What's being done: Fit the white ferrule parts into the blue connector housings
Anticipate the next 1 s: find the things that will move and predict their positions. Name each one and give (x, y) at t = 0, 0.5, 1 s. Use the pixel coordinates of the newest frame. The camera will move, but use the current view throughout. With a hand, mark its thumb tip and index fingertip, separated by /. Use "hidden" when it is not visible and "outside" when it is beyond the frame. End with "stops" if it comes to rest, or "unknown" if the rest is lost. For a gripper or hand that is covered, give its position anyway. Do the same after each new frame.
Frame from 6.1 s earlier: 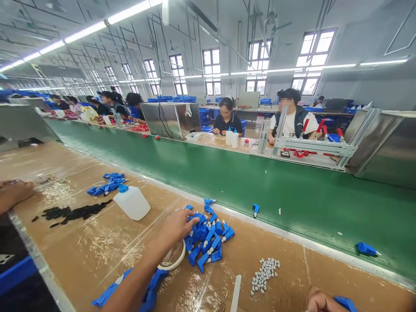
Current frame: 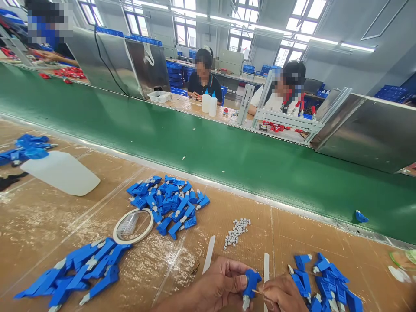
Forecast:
blue connector housing: (250, 285) (249, 286) (242, 269)
left hand: (252, 281)/(260, 282) (250, 281)/(258, 280) (243, 268)/(249, 259)

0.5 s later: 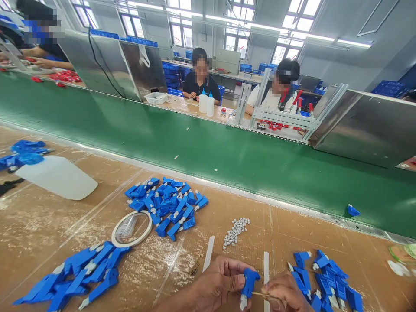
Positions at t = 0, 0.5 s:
blue connector housing: (248, 284) (241, 267)
left hand: (249, 280)/(258, 278) (242, 267)/(248, 257)

